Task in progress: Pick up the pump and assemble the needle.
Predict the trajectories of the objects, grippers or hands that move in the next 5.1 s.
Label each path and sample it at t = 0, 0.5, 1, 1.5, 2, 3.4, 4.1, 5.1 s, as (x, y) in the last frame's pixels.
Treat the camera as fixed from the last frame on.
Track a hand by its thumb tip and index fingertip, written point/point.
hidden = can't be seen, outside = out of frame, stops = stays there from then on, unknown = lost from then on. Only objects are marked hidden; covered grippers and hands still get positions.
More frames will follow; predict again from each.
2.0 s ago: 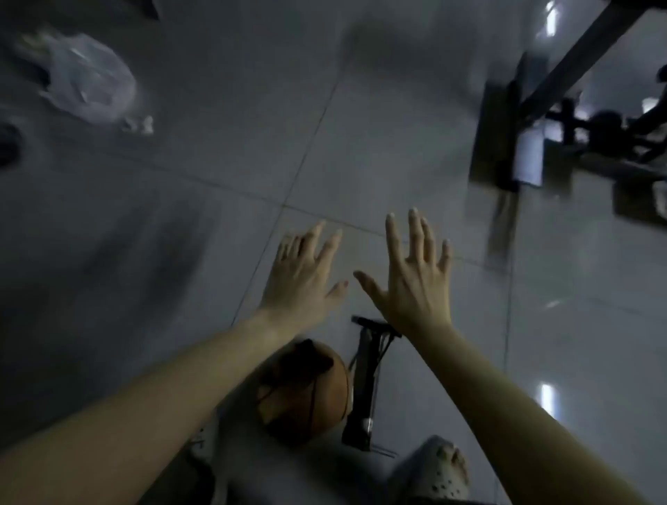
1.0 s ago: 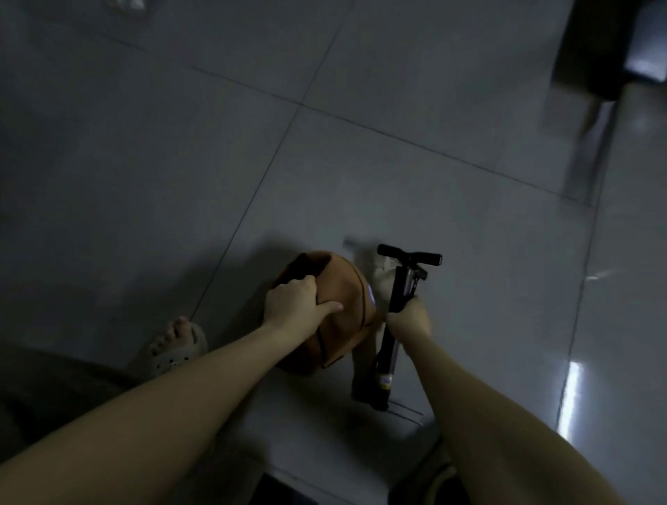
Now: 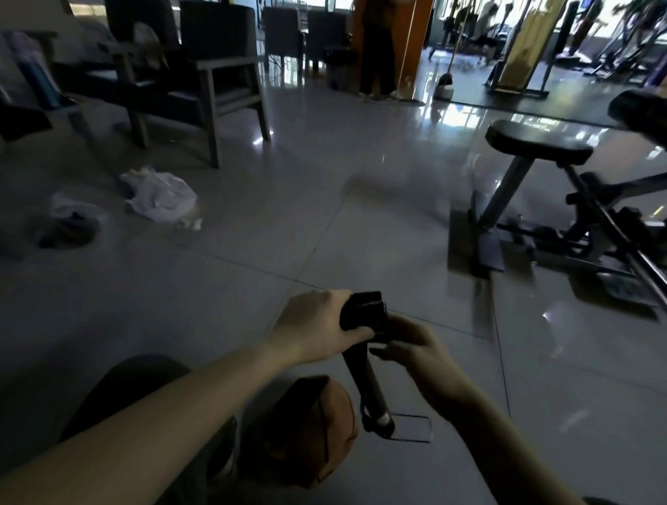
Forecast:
black hand pump with hose: (367, 370) (379, 423) (388, 423) (385, 401) (383, 394) (413, 408) (413, 400) (388, 410)
left hand: (373, 328)/(358, 311) (381, 420)/(379, 398) (391, 405)/(376, 412) (383, 371)/(381, 336) (397, 366)/(397, 384) (427, 403)/(426, 407) (428, 392)/(428, 390) (388, 364)/(392, 373)
right hand: (382, 348)/(364, 325) (383, 376)/(386, 383) (425, 397)/(418, 403) (402, 371)/(401, 390) (406, 378)/(403, 391) (427, 394)/(436, 407) (427, 379)/(429, 397) (424, 419)/(424, 435)

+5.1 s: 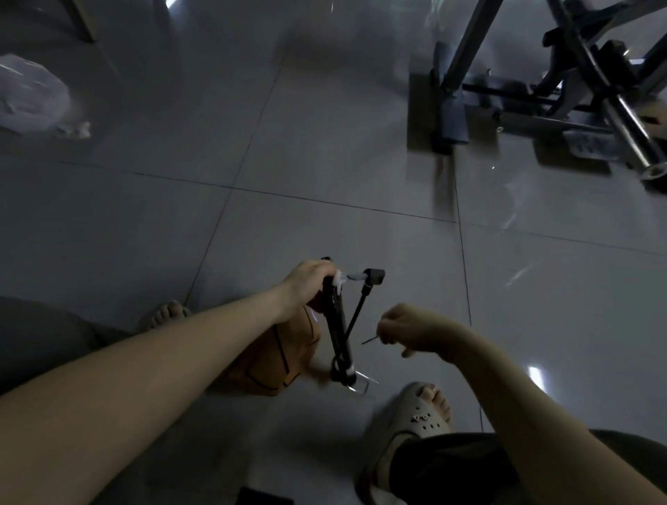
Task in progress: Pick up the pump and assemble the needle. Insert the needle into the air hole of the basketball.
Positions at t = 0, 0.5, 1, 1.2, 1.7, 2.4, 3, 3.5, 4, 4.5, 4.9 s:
deflated orange basketball: (273, 349) (273, 349) (273, 349) (272, 339) (265, 339) (249, 269) (247, 262) (248, 269) (244, 280) (239, 302) (250, 316)
black hand pump with hose: (337, 328) (321, 307) (336, 323) (337, 343) stops
metal inflation needle: (370, 339) (351, 321) (337, 308) (333, 303) (306, 294) (298, 240) (306, 235) (308, 241) (305, 248) stops
left hand: (336, 275)/(340, 285) (322, 263)/(324, 273) (307, 274)/(309, 272) (293, 302)/(269, 304) (284, 342)/(276, 325) (269, 247)/(259, 250) (287, 236)/(283, 243) (294, 247)/(288, 251) (302, 262)/(287, 259) (287, 274)/(276, 273) (288, 282)/(281, 286)
right hand: (379, 327)/(380, 341) (334, 301)/(333, 311) (340, 302)/(340, 308) (343, 306)/(344, 312) (310, 283)/(316, 303) (316, 236)/(301, 245) (321, 230)/(313, 237) (319, 232)/(320, 244) (319, 262)/(309, 251) (303, 271)/(291, 266) (288, 264)/(297, 272)

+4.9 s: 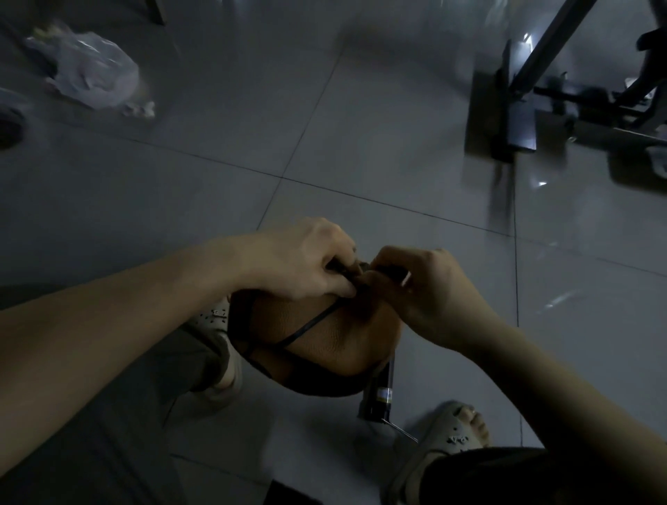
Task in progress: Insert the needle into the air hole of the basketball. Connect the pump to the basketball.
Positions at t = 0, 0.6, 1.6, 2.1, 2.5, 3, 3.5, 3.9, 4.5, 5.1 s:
deflated orange basketball: (313, 318) (322, 311) (367, 339) (343, 351) (340, 359) (341, 359) (347, 346) (344, 347) (344, 331) (298, 310)
metal inflation needle: (381, 253) (381, 252) (405, 268) (393, 274) (391, 274) (389, 274) (387, 274) (382, 275) (383, 255) (328, 299)
left hand: (359, 290)/(352, 293) (359, 267)/(370, 259) (397, 284)/(406, 282) (394, 292)/(390, 292) (392, 291)/(385, 291) (390, 291)/(383, 295) (395, 290)/(386, 291) (388, 292)/(387, 290) (384, 275)/(384, 276) (331, 308)/(314, 306)
right hand: (365, 272)/(370, 280) (363, 297)/(373, 280) (404, 242)/(395, 245) (387, 253)/(390, 269) (386, 255)/(388, 275) (383, 262)/(385, 281) (395, 265)/(390, 272) (389, 267)/(383, 275) (405, 230)/(394, 248) (398, 320)/(394, 323)

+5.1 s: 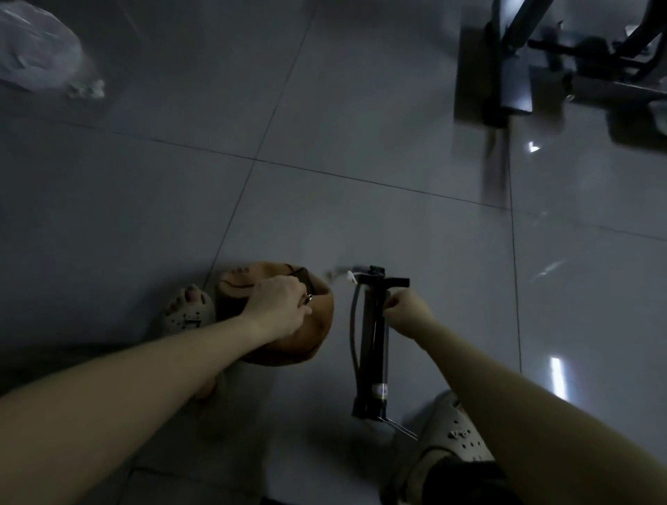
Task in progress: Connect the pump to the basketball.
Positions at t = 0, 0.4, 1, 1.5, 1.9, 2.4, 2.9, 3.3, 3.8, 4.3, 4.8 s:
deflated orange basketball: (276, 312) (282, 311) (280, 315) (277, 316) (281, 313) (282, 312) (276, 319) (282, 314) (289, 306) stops
black hand pump with hose: (375, 346) (374, 340) (360, 324) (357, 329) (361, 327) (362, 331) (364, 333) (368, 332) (368, 321) (368, 314) (370, 307)
metal inflation needle: (310, 298) (315, 283) (314, 287) (311, 291) (309, 291) (305, 292) (302, 292) (315, 280) (319, 266) stops
left hand: (314, 307)/(294, 307) (325, 290)/(308, 292) (324, 293)/(308, 287) (323, 296)/(314, 278) (326, 277)/(320, 281) (324, 271)/(327, 272) (309, 306)/(311, 271) (315, 280)/(304, 291) (322, 267)/(314, 272) (326, 269)/(319, 267) (326, 270)/(321, 264)
right hand: (390, 314)/(386, 317) (360, 296)/(374, 286) (345, 275)/(342, 285) (345, 285)/(344, 298) (338, 281)/(333, 289) (333, 288)/(329, 253) (348, 280)/(349, 262) (339, 270)/(335, 265) (343, 254)/(338, 256) (338, 248)/(334, 252) (337, 256)/(331, 254)

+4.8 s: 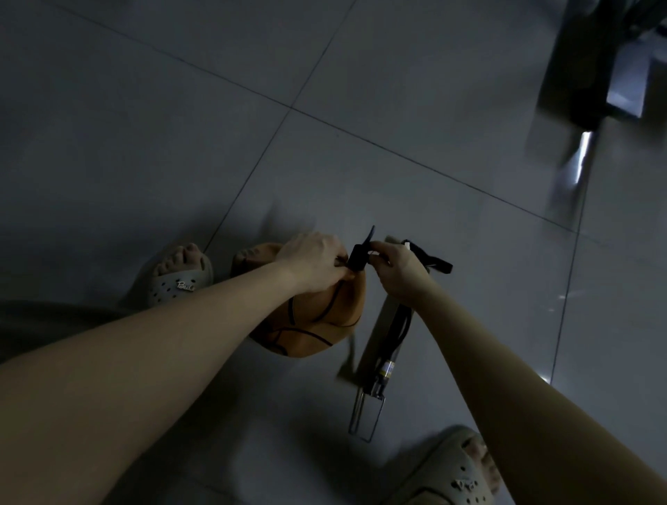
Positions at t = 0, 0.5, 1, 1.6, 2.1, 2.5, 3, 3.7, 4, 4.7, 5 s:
deflated orange basketball: (302, 299) (303, 300) (301, 301) (298, 301) (299, 301) (297, 305) (296, 307) (305, 288) (290, 313) (278, 325) (278, 325)
black hand pump with hose: (399, 323) (398, 324) (395, 324) (390, 323) (398, 328) (399, 324) (442, 315) (564, 357) (502, 402) (457, 383) (428, 402)
left hand: (356, 268)/(349, 258) (360, 265)/(367, 235) (354, 268)/(364, 233) (350, 268)/(356, 231) (353, 268)/(361, 232) (347, 276)/(357, 240) (342, 286)/(345, 263) (349, 278)/(353, 261) (326, 289)/(337, 280) (449, 375)/(509, 317) (505, 380)/(478, 374)
right hand: (372, 252)/(364, 246) (378, 219)/(371, 256) (382, 244)/(371, 261) (377, 256)/(368, 260) (405, 247)/(402, 250) (399, 301)/(413, 303) (434, 297)/(457, 292) (546, 339)/(567, 329) (498, 387)/(508, 393) (442, 355)/(458, 354) (425, 392)/(426, 365)

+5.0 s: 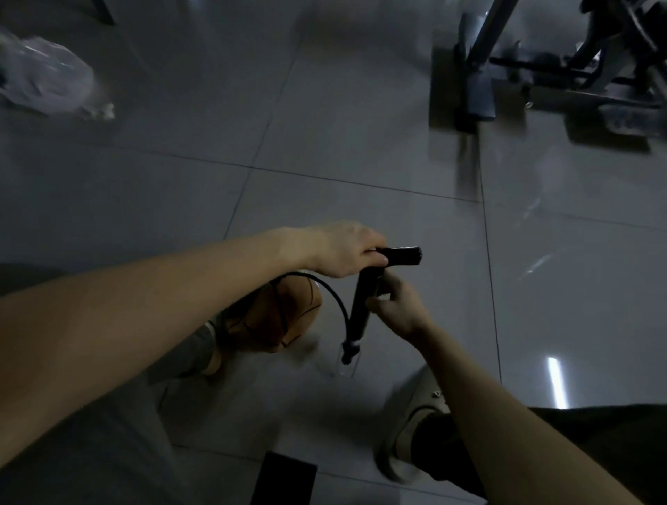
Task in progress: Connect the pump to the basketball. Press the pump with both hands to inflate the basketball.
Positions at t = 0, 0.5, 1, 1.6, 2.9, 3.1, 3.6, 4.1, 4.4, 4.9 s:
black hand pump with hose: (364, 297) (373, 270) (382, 324) (362, 340) (363, 344) (362, 342) (372, 312) (361, 336) (362, 334) (370, 322)
left hand: (385, 257)/(377, 263) (378, 240)/(385, 242) (395, 298)/(401, 300) (374, 325)/(379, 324) (358, 326)/(353, 325) (356, 331)/(355, 326) (371, 269)/(371, 265) (353, 324)/(353, 315) (352, 315)/(352, 311) (370, 299)/(364, 294)
right hand: (367, 300)/(366, 287) (400, 314)/(395, 329) (401, 352)/(393, 352) (409, 280)/(403, 290) (389, 345)/(393, 344) (386, 342)/(389, 337) (403, 285)/(414, 285) (386, 337)/(390, 327) (387, 325)/(390, 320) (406, 304)/(409, 298)

